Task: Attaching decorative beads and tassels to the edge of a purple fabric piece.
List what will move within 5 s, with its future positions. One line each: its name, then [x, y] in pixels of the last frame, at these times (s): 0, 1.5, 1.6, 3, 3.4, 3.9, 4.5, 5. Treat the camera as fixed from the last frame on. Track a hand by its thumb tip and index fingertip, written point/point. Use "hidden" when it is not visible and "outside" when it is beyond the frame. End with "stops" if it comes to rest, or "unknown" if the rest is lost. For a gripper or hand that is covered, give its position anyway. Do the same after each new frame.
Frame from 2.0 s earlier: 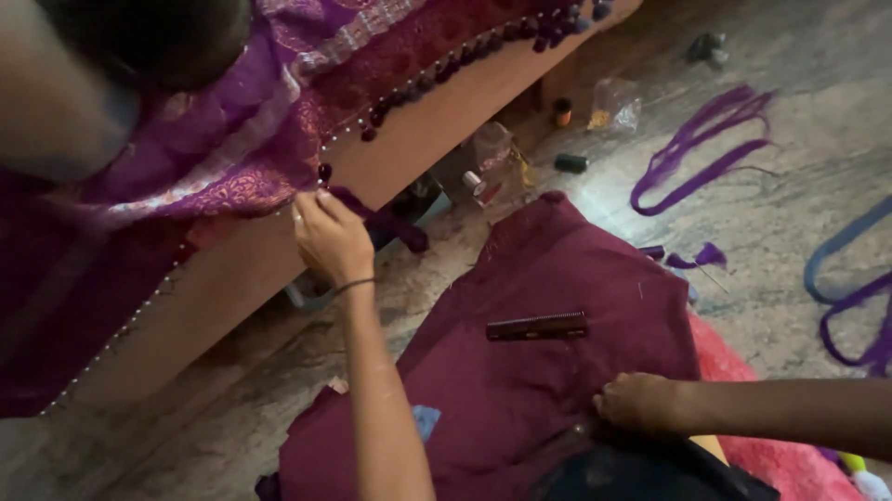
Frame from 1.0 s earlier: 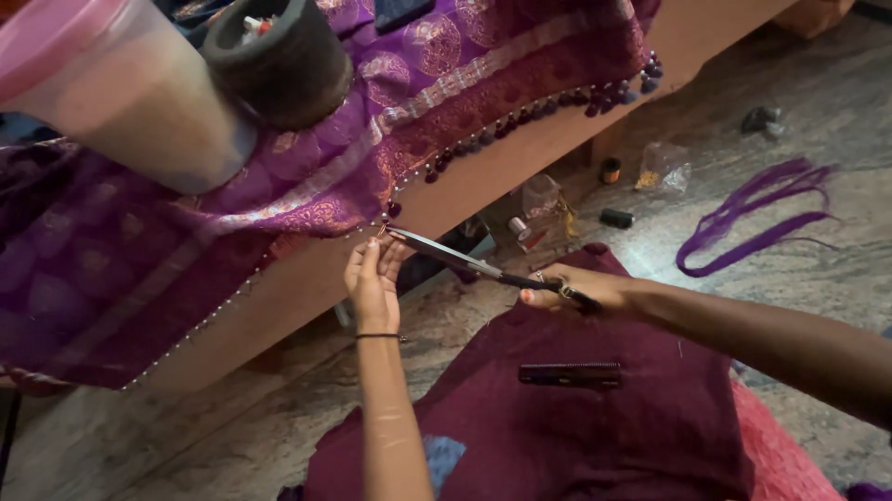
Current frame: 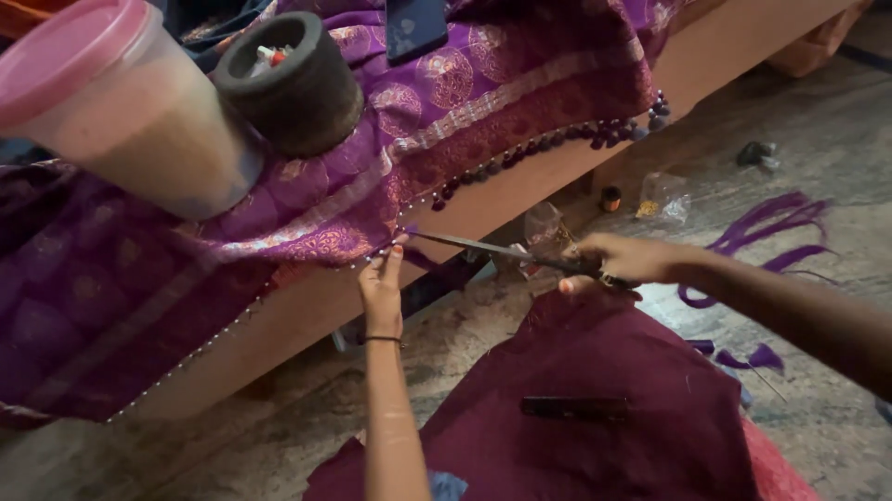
black-handled scissors: [530, 257] [467, 234] [466, 235] hidden hidden hidden hidden hidden
short dark purple thread bundle: [435, 269] [426, 304] [424, 303] [483, 304] [579, 351] [573, 346] stops
purple patterned saree: [328, 188] [318, 184] [315, 186] [323, 176] [323, 176] [325, 185] [350, 171] [341, 163]
left hand: [396, 249]/[403, 239] [402, 260]/[415, 256] [401, 260]/[415, 254] [436, 273]/[454, 265] [352, 322]/[343, 312] [390, 238]/[400, 229] [417, 223]/[423, 215] [370, 234]/[370, 224]
right hand: [566, 286]/[571, 272] [511, 271]/[515, 225] [509, 271]/[526, 227] [531, 350]/[518, 297] [662, 359]/[654, 354] [644, 53]/[617, 49] [649, 274]/[650, 274] [680, 323]/[680, 314]

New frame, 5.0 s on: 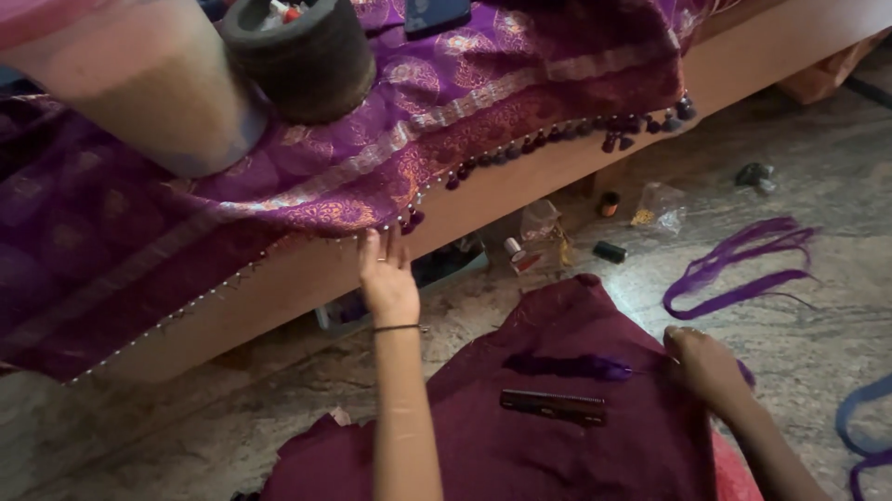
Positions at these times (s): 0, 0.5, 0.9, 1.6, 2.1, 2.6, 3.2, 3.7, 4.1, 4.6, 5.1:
short dark purple thread bundle: [566, 366] [554, 355] [523, 298] [542, 276] [543, 286] [483, 292] [432, 298] [433, 294] [432, 297] [430, 302] [432, 305]
purple patterned saree: [348, 160] [335, 160] [339, 157] [334, 170] [329, 155] [329, 155] [319, 170] [308, 175] stops
thin metal needle: [658, 373] [630, 349] [511, 258] [505, 199] [566, 176] [650, 144] hidden hidden hidden hidden hidden
left hand: [370, 237]/[371, 225] [372, 233]/[377, 231] [381, 232]/[386, 225] [364, 244]/[399, 224] [537, 269]/[554, 253] [443, 276]/[443, 276] [396, 240]/[399, 235] [400, 245]/[404, 249] stops
right hand: [673, 357]/[673, 348] [656, 367]/[658, 360] [537, 266]/[533, 261] [538, 214]/[527, 218] [515, 252]/[510, 249] [623, 150]/[611, 154] [426, 244]/[416, 238] [414, 238]/[406, 233] stops

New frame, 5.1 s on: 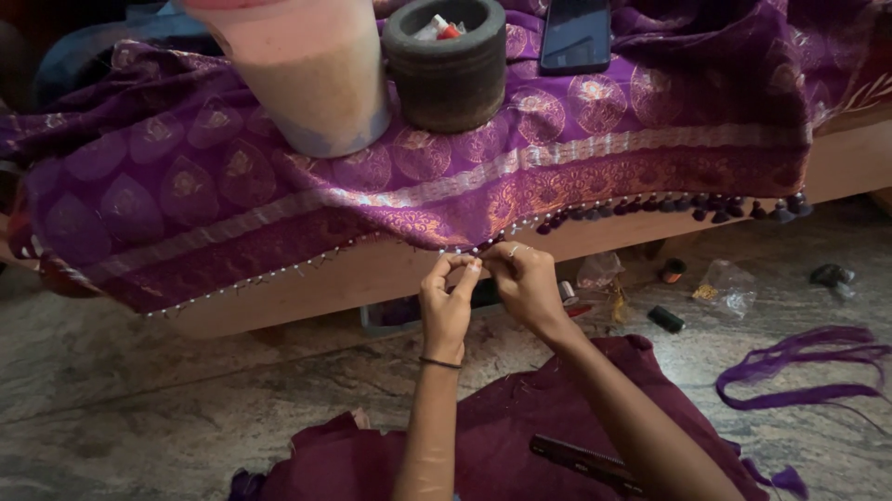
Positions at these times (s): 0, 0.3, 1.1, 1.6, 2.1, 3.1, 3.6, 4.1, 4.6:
short dark purple thread bundle: [505, 328] [505, 330] [512, 329] [517, 328] [517, 330] [518, 335] [529, 338] [518, 335] [533, 346]
purple patterned saree: [425, 178] [429, 178] [437, 176] stops

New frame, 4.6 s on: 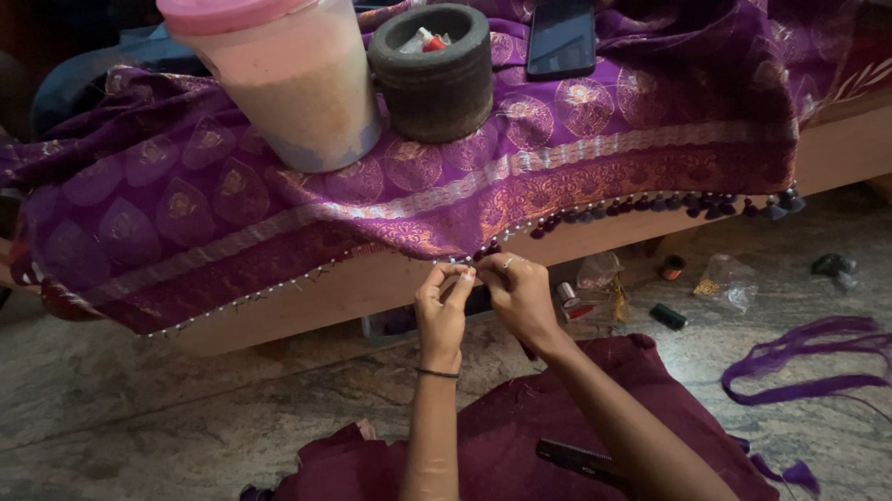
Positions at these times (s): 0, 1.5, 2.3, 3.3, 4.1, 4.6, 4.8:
short dark purple thread bundle: [528, 351] hidden [502, 334] hidden [521, 339] [518, 345] [527, 344]

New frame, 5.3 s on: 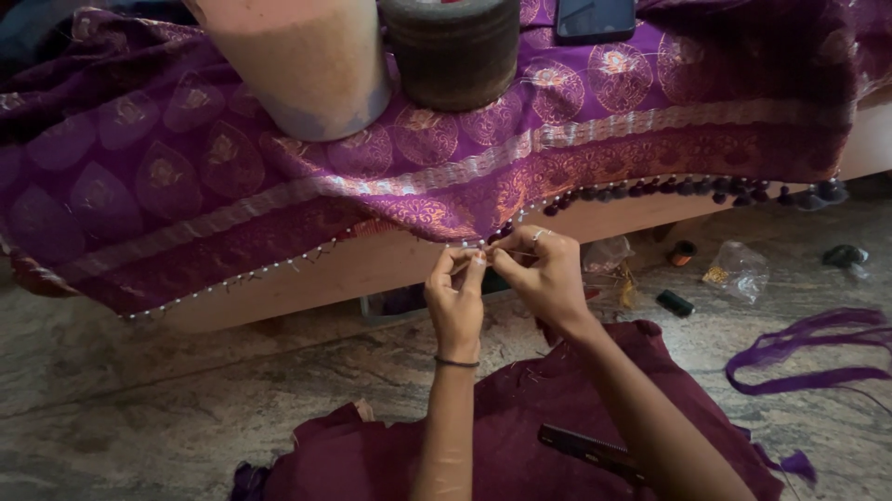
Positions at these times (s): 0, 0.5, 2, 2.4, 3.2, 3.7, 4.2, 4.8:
short dark purple thread bundle: [546, 333] hidden hidden hidden [515, 327] [522, 330] [528, 332] [519, 315]
left hand: [479, 255]/[482, 256] [481, 254]/[479, 257] [459, 245]/[466, 243] [460, 249]/[468, 245] [462, 252]/[470, 246] [468, 252]/[470, 247] [474, 257]/[467, 251] [505, 269]/[501, 265]
right hand: [496, 248]/[496, 248] [501, 255]/[495, 248] [498, 253]/[493, 246] [493, 251]/[488, 248] [492, 249]/[487, 246] [490, 248]/[487, 248] [495, 248]/[492, 243] [496, 236]/[485, 231]

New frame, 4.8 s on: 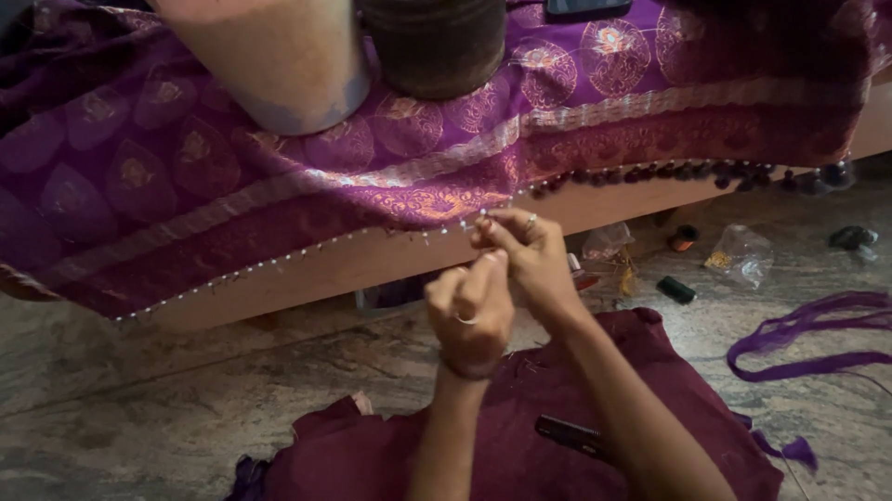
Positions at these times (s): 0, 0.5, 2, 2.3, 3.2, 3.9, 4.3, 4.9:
short dark purple thread bundle: [514, 312] [507, 298] hidden hidden hidden [507, 294] [509, 300] hidden
left hand: [500, 264]/[495, 259] [444, 248]/[455, 237] [474, 246]/[482, 242] [474, 247]/[480, 240] [479, 249]/[483, 245] [480, 247]/[484, 245] [480, 247]/[484, 245] [495, 255]/[483, 235]
right hand: [490, 230]/[478, 224] [500, 266]/[491, 258] [495, 235]/[484, 230] [494, 232]/[485, 228] [495, 234]/[487, 232] [496, 239]/[489, 234] [496, 240]/[487, 234] [505, 235]/[496, 232]

